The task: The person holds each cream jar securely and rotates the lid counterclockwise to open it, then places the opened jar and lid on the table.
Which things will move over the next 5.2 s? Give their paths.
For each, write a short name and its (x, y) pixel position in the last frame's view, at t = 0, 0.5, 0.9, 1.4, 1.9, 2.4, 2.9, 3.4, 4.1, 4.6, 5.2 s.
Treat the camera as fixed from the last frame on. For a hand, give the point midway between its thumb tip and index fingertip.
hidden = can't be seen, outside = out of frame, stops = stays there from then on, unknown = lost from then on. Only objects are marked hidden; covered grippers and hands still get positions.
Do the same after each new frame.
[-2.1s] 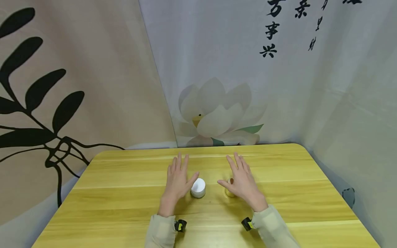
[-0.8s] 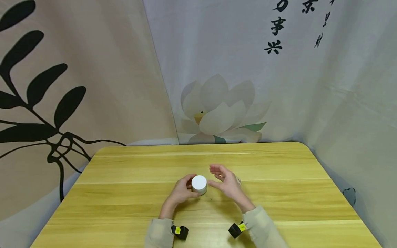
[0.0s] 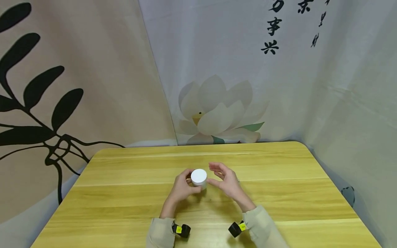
white jar lid: (199, 176) (206, 168) (213, 165) (218, 165) (219, 167) (219, 167) (218, 168) stops
frosted cream jar: (199, 183) (205, 175) (212, 173) (216, 173) (217, 175) (216, 176) (215, 177) stops
left hand: (196, 179) (202, 172) (208, 170) (214, 170) (215, 171) (215, 172) stops
right hand: (205, 172) (208, 167) (210, 166) (214, 166) (214, 168) (214, 169) stops

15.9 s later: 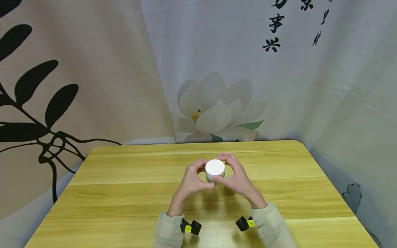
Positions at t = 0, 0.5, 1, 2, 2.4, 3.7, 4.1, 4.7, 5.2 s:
white jar lid: (215, 167) (220, 163) (235, 161) (251, 168) (255, 171) (262, 186) (263, 192) stops
frosted cream jar: (212, 176) (212, 173) (208, 172) (199, 171) (199, 171) (198, 172) stops
left hand: (211, 173) (209, 173) (205, 173) (196, 172) (196, 172) (195, 172) stops
right hand: (210, 169) (216, 164) (229, 162) (246, 169) (249, 171) (254, 186) (254, 193) (253, 197) (253, 197)

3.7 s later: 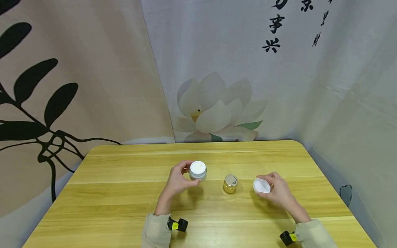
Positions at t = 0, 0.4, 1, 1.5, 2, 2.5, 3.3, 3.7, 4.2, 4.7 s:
white jar lid: (261, 186) (262, 192) stops
frosted cream jar: (198, 172) (197, 172) (197, 172) (197, 173) (195, 177) (195, 181) stops
left hand: (194, 172) (194, 172) (194, 173) (193, 174) (191, 178) (191, 182) (211, 175) (225, 183) stops
right hand: (253, 186) (253, 192) stops

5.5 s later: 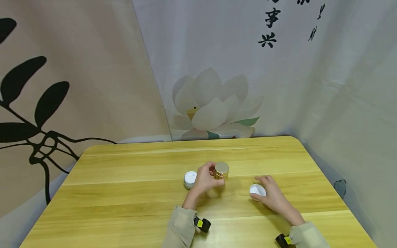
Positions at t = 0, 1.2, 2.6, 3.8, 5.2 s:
gold cream jar: (221, 172) (222, 164) (221, 164) stops
left hand: (218, 174) (218, 166) stops
right hand: (249, 185) (221, 160) (216, 161) stops

